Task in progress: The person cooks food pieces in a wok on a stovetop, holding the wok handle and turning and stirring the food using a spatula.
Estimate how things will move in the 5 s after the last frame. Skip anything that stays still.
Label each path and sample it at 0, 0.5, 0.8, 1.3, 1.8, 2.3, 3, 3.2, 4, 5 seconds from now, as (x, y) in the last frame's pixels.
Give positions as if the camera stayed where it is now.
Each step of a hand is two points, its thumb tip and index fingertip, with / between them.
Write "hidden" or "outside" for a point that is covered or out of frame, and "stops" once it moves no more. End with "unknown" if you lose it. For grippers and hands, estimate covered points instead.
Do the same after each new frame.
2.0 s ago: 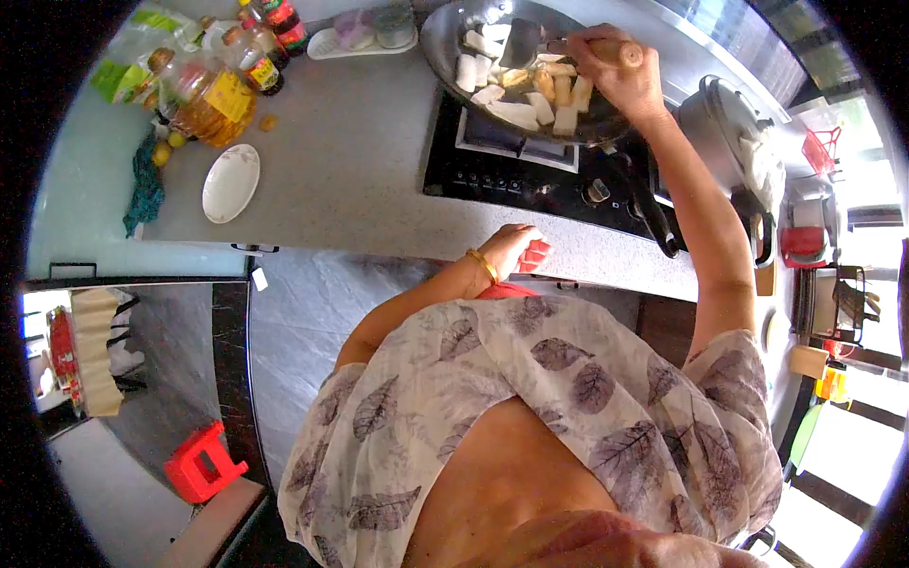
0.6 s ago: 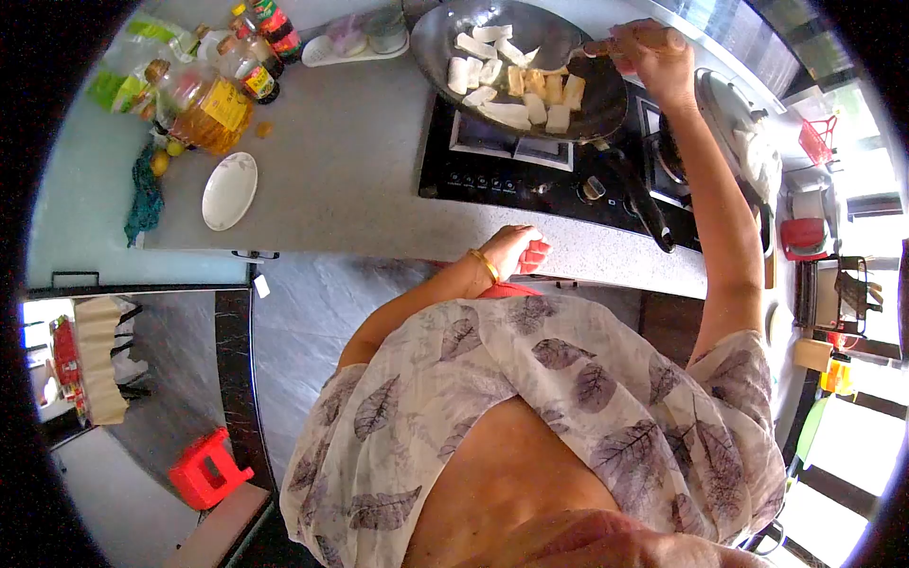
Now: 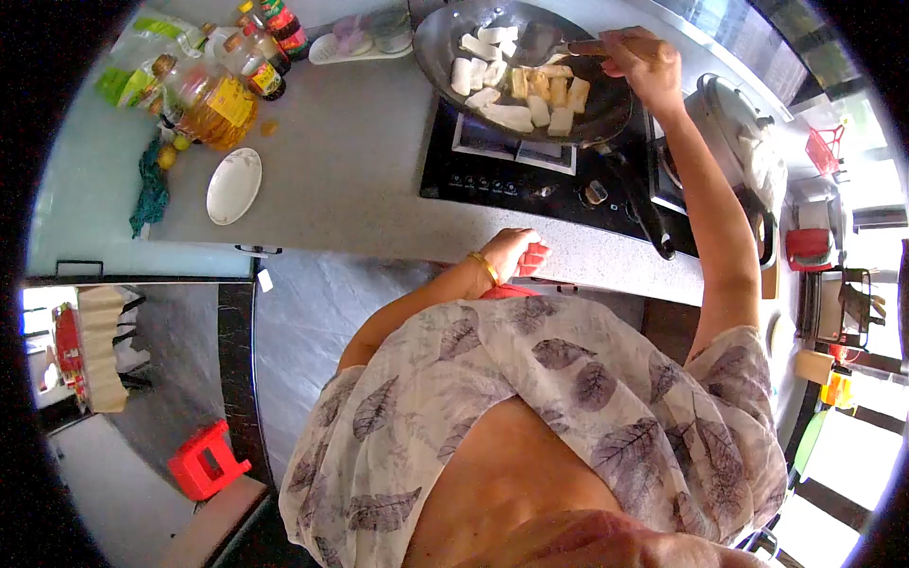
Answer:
metal spatula with wooden handle: (582, 48) (618, 76) (619, 75) (625, 73) (619, 70) (657, 94) (663, 88) (655, 82) (657, 73) (636, 86)
left hand: (536, 234)/(544, 242) (548, 238)/(554, 245) (553, 240)/(559, 248) (566, 245)/(571, 253) (579, 244)/(583, 254) (663, 223)/(658, 242) (662, 208)/(663, 215) stops
right hand: (608, 42)/(607, 38) (638, 71)/(639, 67) (650, 73)/(644, 71) (655, 62)/(652, 63) (658, 50)/(650, 57) (701, 33)/(700, 46) (704, 47)/(691, 43) (686, 20)/(686, 32) (682, 11)/(680, 22) (675, 46)/(665, 53)

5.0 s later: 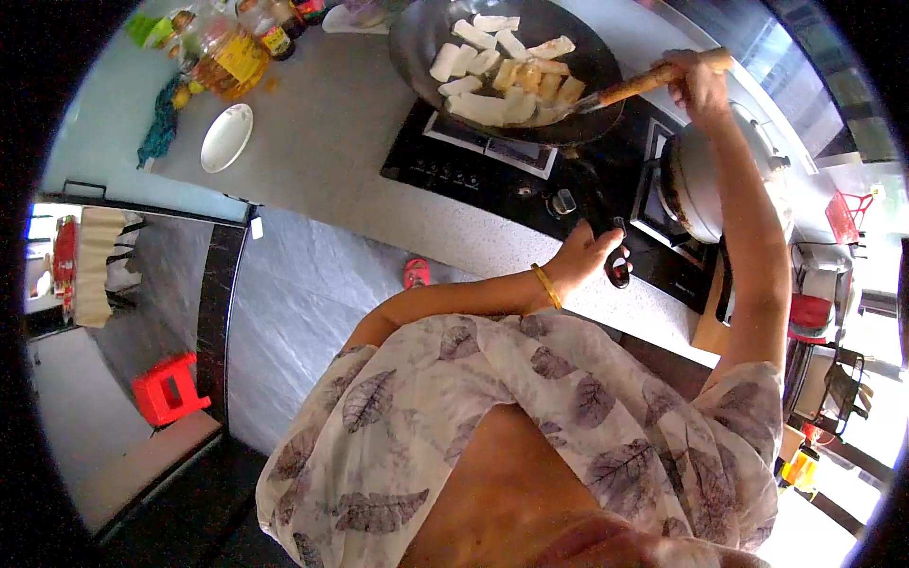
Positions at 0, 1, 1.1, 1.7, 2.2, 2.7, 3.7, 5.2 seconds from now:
metal spatula with wooden handle: (622, 91) (606, 79) (607, 77) (617, 85) (604, 87) (618, 106) (510, 74) (516, 79)
white and golden food pieces: (506, 72) (503, 71) (503, 71) (503, 70) (497, 75) (483, 71) stops
left hand: (620, 232)/(623, 234) (616, 232)/(617, 232) (616, 232)/(618, 235) (611, 232)/(602, 246) (609, 232)/(606, 258) (568, 230)/(570, 253) (408, 224)/(419, 233) (406, 234)/(418, 240)
right hand: (675, 51)/(664, 59) (661, 50)/(648, 50) (659, 48)/(649, 50) (697, 61)/(681, 66) (668, 108)/(659, 96) (664, 163)/(658, 144) (545, 99)/(544, 84) (554, 111)/(550, 96)

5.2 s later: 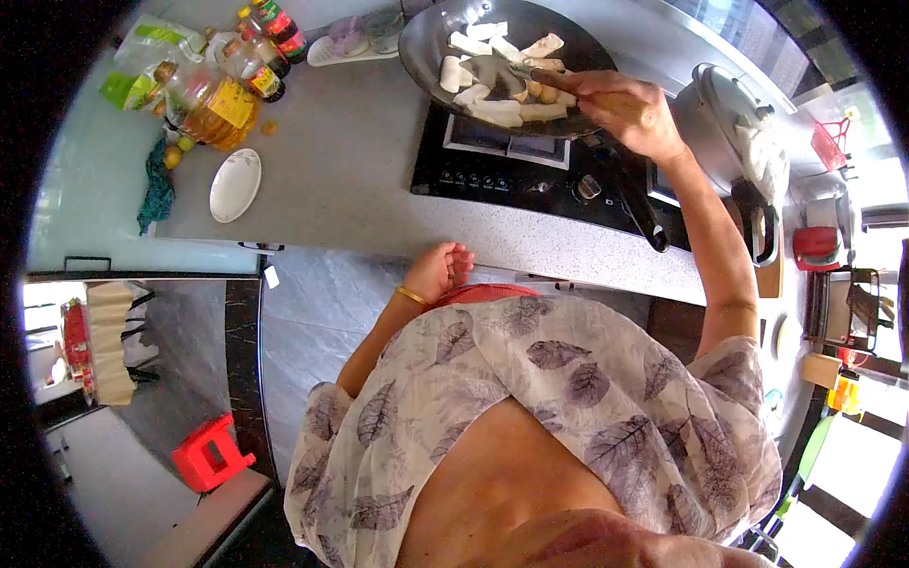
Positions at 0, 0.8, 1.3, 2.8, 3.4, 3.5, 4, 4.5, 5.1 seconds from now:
metal spatula with wooden handle: (551, 80) (548, 74) (550, 77) (557, 88) (624, 69) (650, 77) (623, 86) (621, 99) (612, 98)
white and golden food pieces: (504, 77) (503, 78) (505, 78) (509, 78) (521, 77) stops
left hand: (450, 245)/(462, 249) (451, 247)/(462, 253) (451, 247)/(462, 253) (448, 252)/(460, 253) (456, 256)/(466, 260) (471, 257)/(480, 262) (635, 216)/(628, 219) (647, 206)/(649, 205) (647, 207)/(650, 207)
right hand: (588, 104)/(584, 91) (581, 103)/(579, 87) (583, 108)/(577, 95) (598, 125)/(593, 112) (683, 59)/(676, 54) (705, 45)/(696, 50) (664, 47)/(662, 57) (668, 69)/(660, 69) (660, 70)/(652, 71)

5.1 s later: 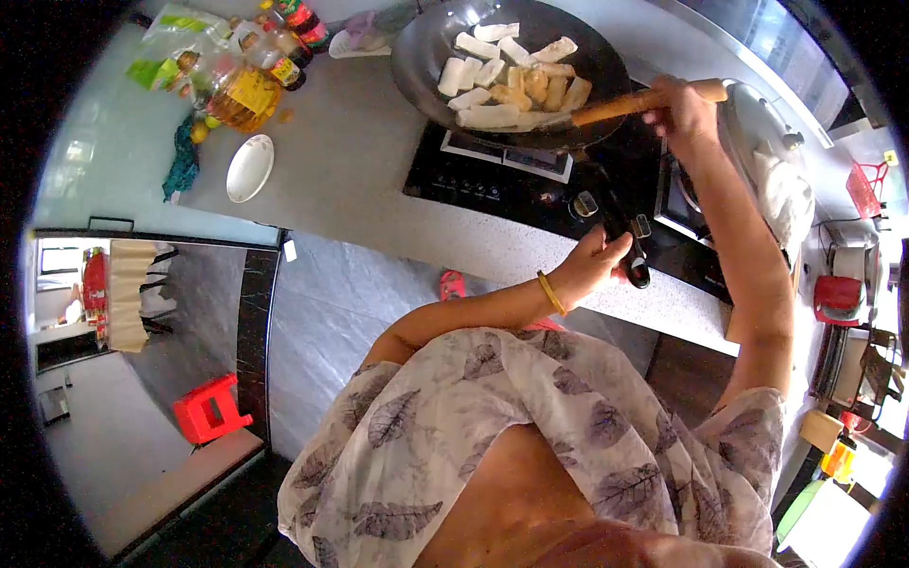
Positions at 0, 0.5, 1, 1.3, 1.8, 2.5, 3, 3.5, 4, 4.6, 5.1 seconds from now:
metal spatula with wooden handle: (604, 111) (610, 113) (574, 110) (565, 109) (569, 112) (590, 105) (576, 153) (590, 59) (568, 58) (542, 64) (541, 73)
white and golden food pieces: (514, 81) (512, 82) (512, 76) (511, 75) (513, 77) (507, 83) (503, 87) (476, 79) (461, 75) (482, 78) (490, 78)
left hand: (629, 237)/(637, 235) (628, 236)/(636, 234) (628, 237)/(633, 234) (630, 237)/(635, 235) (630, 234)/(636, 239) (561, 236)/(579, 254) (536, 237)/(554, 259) (449, 259)/(458, 261) (422, 246)/(432, 249) (426, 249)/(434, 254) (585, 208)/(590, 206)
right hand: (661, 80)/(654, 81) (660, 79)/(661, 83) (630, 81)/(630, 87) (616, 84)/(616, 89) (622, 100)/(613, 100) (645, 138)/(645, 118) (611, 207)/(605, 190) (653, 25)/(648, 30) (636, 24)/(635, 33) (585, 21)/(585, 32) (583, 32)/(582, 42)

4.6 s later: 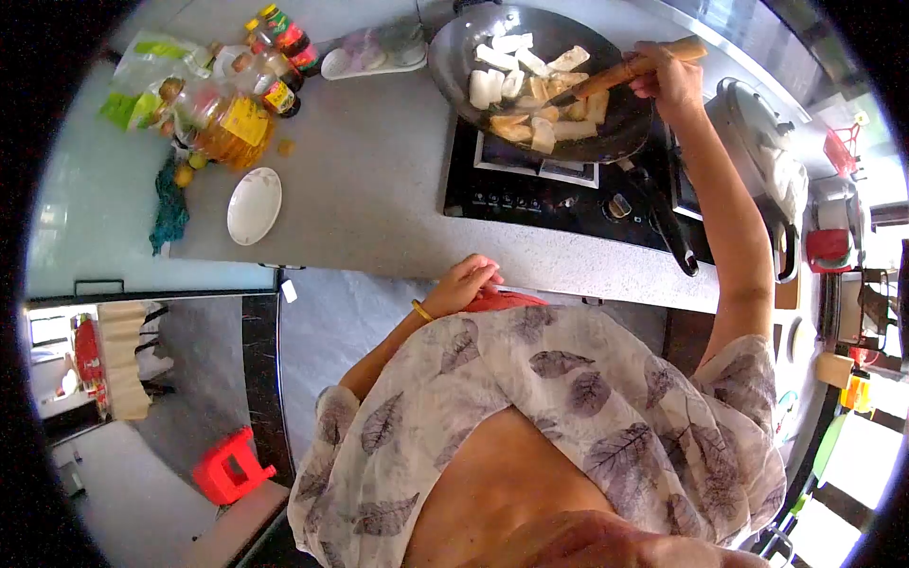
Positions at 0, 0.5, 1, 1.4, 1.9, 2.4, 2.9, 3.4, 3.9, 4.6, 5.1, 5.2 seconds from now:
metal spatula with wooden handle: (599, 82) (605, 92) (605, 101) (601, 102) (609, 116) (601, 106) (594, 104) (590, 108) (586, 111) (594, 115) (589, 105) (589, 102)
white and golden food pieces: (537, 94) (550, 95) (556, 95) (563, 96) (573, 99) (567, 98) (567, 97) (563, 95) (561, 96) (564, 98) (558, 92) (556, 91)
left hand: (492, 268)/(497, 273) (645, 214)/(637, 209) (678, 215)/(666, 194) (678, 207)/(676, 202) (678, 209)/(676, 199) (679, 202)/(675, 205) (686, 206)/(683, 204) (685, 213)/(685, 208) (683, 222)/(681, 219) (688, 225)/(680, 208) (683, 220)/(683, 215) (683, 219)/(679, 212)
right hand: (642, 45)/(636, 54) (645, 57)/(639, 65) (639, 72)/(638, 78) (633, 78)/(638, 84) (642, 91)/(647, 104) (633, 82)/(637, 90) (626, 80)/(635, 87) (620, 86)/(623, 93) (616, 92)/(617, 103) stops

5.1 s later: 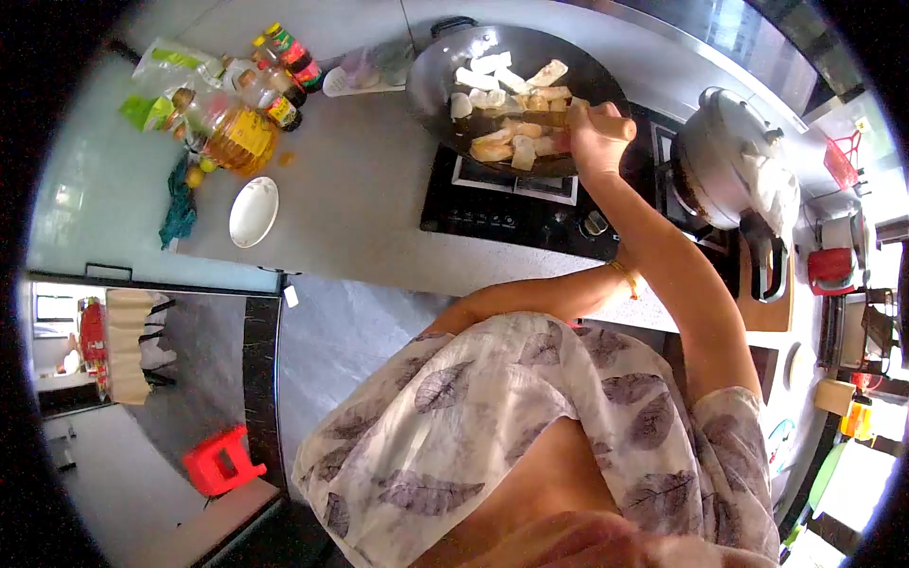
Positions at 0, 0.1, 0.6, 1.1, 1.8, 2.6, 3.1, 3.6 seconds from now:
metal spatula with wooden handle: (547, 119) (548, 116) (558, 124) (546, 122) (543, 125) (561, 127) (563, 112) (481, 156)
white and golden food pieces: (516, 108) (514, 107) (514, 108) (515, 109) (514, 110) (518, 114) (515, 117) (494, 119)
left hand: (658, 235)/(660, 231) (656, 235)/(654, 228) (660, 218)/(651, 214) (666, 245)/(661, 227) (663, 227)/(668, 235) (641, 231)/(640, 233) (581, 235)/(590, 248) (562, 236)/(573, 251)
right hand: (574, 106)/(580, 114) (573, 106)/(580, 114) (600, 103)/(603, 109) (577, 110)/(585, 113) (569, 111)/(569, 119) (597, 127)/(596, 124) (605, 110)/(603, 110) (507, 216)/(493, 198)

